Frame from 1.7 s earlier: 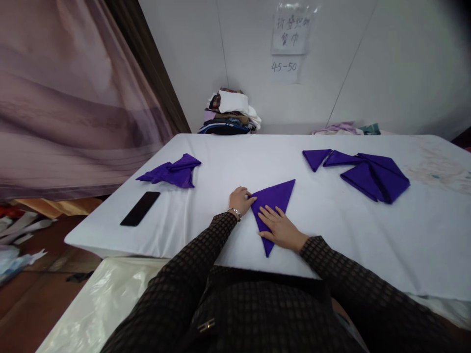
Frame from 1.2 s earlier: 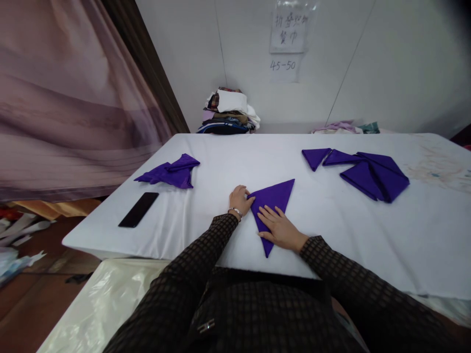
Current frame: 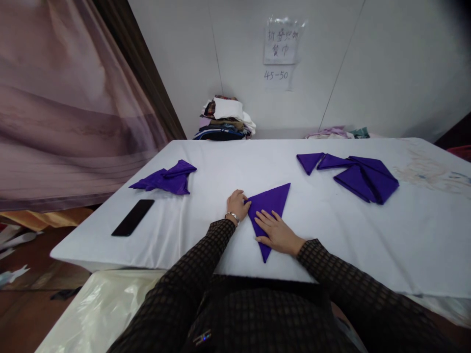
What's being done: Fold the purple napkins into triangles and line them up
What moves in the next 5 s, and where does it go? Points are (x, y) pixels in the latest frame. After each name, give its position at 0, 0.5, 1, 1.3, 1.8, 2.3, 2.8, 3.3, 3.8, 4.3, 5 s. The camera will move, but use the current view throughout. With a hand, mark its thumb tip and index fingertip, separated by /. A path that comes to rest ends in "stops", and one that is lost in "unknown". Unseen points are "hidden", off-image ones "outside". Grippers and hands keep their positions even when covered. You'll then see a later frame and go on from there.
purple cloth napkin: (267, 212) (267, 211) (270, 211) (269, 211) (267, 214) (269, 213) (269, 213) (273, 205) stops
left hand: (249, 202)/(248, 201) (247, 202)/(247, 203) (257, 209)/(261, 201) (259, 214)/(260, 202) (259, 214)/(259, 201) unknown
right hand: (256, 240)/(254, 219) (256, 239)/(254, 219) (256, 240)/(253, 218) (259, 232)/(255, 219) (280, 193)/(280, 184) (284, 235)/(268, 227) (269, 247)/(259, 240) (284, 197)/(283, 202) (284, 192)/(283, 195) (280, 190)/(283, 193) (286, 187)/(288, 186)

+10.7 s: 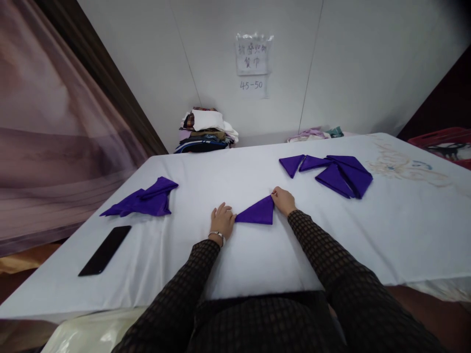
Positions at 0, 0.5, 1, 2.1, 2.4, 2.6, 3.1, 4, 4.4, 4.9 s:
left hand: (234, 214)/(235, 218) (230, 212)/(230, 217) (261, 215)/(260, 203) (267, 224)/(269, 210) (271, 225)/(267, 208) (272, 225)/(268, 207) (230, 220)/(229, 213) (231, 218)/(231, 216) (233, 218)/(232, 220) (234, 218)/(233, 221)
right hand: (273, 195)/(273, 194) (273, 196)/(272, 196) (273, 195)/(272, 196) (247, 217)/(243, 209) (251, 205)/(251, 198) stops

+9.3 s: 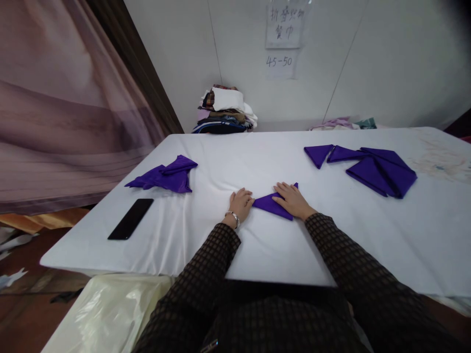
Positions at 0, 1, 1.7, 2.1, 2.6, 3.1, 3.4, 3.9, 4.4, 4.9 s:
left hand: (252, 199)/(254, 204) (250, 200)/(250, 203) (246, 203)/(249, 205) (249, 203)/(251, 200) (246, 202)/(250, 204) (274, 214)/(274, 200) (283, 224)/(276, 202) (284, 223)/(277, 202) (280, 219)/(276, 202) (269, 205)/(275, 198)
right hand: (273, 198)/(273, 188) (273, 198)/(273, 188) (273, 198)/(272, 188) (273, 198)/(273, 188) (272, 198)/(272, 188) (272, 199)/(270, 188) (274, 195)/(273, 184) (288, 181)/(289, 174) (300, 198)/(289, 188) (296, 201)/(287, 190)

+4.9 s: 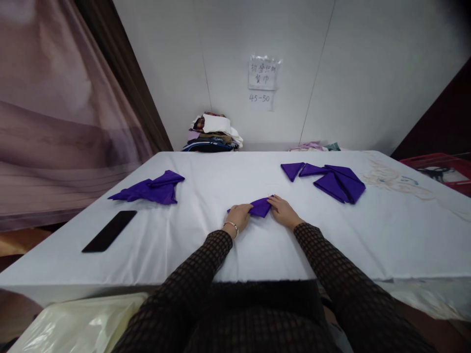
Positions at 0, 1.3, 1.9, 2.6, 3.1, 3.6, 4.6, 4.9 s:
purple cloth napkin: (257, 208) (249, 212) stops
left hand: (249, 213)/(254, 208) (253, 223)/(251, 209) (222, 227)/(223, 216) (224, 219)/(227, 217) stops
right hand: (273, 210)/(265, 201) (259, 223)/(255, 209) stops

